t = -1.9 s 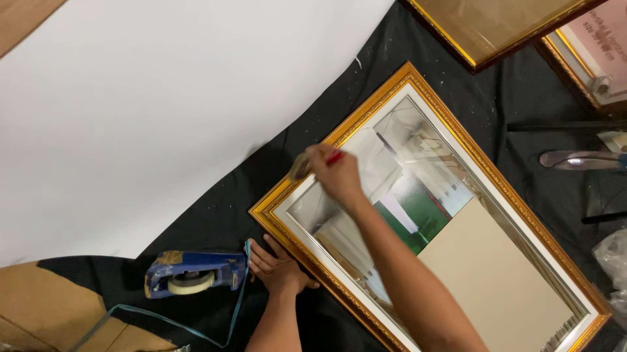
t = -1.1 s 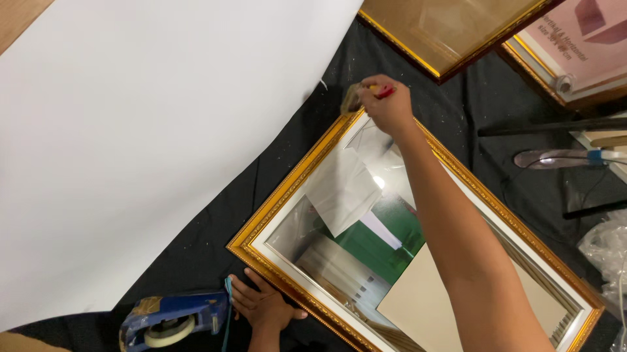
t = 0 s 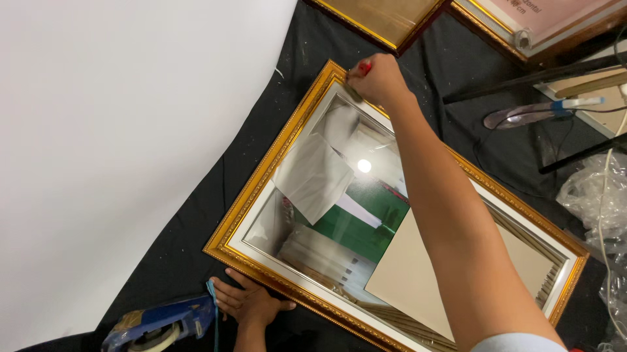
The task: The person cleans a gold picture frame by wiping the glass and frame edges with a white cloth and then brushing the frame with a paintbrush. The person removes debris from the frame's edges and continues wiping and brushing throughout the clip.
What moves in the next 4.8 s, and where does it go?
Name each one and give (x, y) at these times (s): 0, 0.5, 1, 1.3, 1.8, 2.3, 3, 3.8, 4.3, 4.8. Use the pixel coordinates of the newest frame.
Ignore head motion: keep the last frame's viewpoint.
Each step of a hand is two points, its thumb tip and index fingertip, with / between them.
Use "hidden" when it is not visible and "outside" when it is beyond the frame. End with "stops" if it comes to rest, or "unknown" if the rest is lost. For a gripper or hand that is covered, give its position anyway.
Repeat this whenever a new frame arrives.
paintbrush with red-tipped handle: (357, 78) (357, 75) (349, 75) (377, 105) (393, 91) (418, 145) outside outside outside outside
left hand: (293, 304)/(222, 275) (294, 303)/(224, 275) (293, 301)/(227, 273) (294, 300)/(227, 271) (294, 303)/(228, 273) (286, 301)/(219, 269) (249, 302)/(195, 278) outside outside outside
right hand: (357, 93)/(357, 88) (356, 88)/(355, 79) (349, 82)/(349, 71) (371, 99)/(383, 98) (391, 102)/(398, 102) (417, 143)/(416, 139) outside outside outside outside

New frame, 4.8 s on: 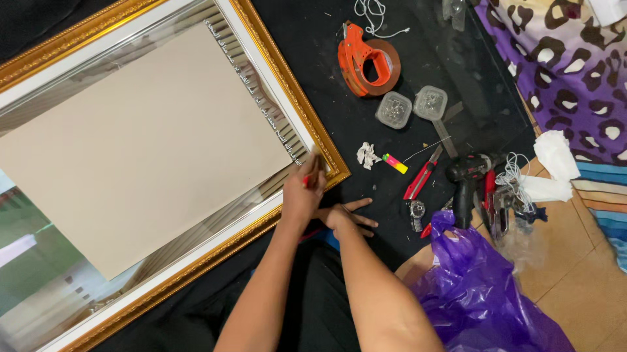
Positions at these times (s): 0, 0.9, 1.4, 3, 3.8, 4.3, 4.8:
paintbrush with red-tipped handle: (310, 173) (307, 161) (304, 177) outside outside (45, 62) (214, 16)
left hand: (322, 172)/(313, 146) (321, 164)/(308, 143) (318, 179)/(307, 165) outside outside (79, 54)/(56, 37) (224, 20)/(218, 4)
right hand: (303, 215)/(348, 199) (302, 216)/(345, 205) (299, 212)/(370, 203) (299, 226)/(324, 219) unknown

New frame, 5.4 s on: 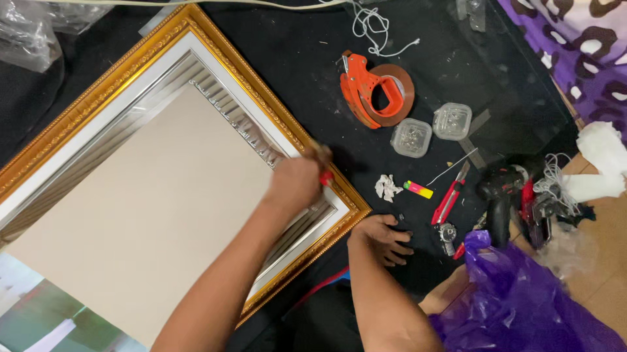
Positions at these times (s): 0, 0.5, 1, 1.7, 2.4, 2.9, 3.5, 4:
paintbrush with red-tipped handle: (321, 168) (342, 212) (345, 220) (319, 269) (287, 300) (223, 286) (213, 304) outside
left hand: (322, 172)/(318, 151) (344, 222)/(345, 202) (347, 227)/(346, 209) (333, 268)/(321, 250) outside/(235, 327) outside outside outside
right hand: (399, 220)/(412, 235) (405, 222)/(418, 237) (401, 221)/(415, 235) (397, 223)/(414, 237) (287, 295)/(281, 280) (225, 293)/(232, 270) (200, 309)/(205, 285) outside/(152, 339)

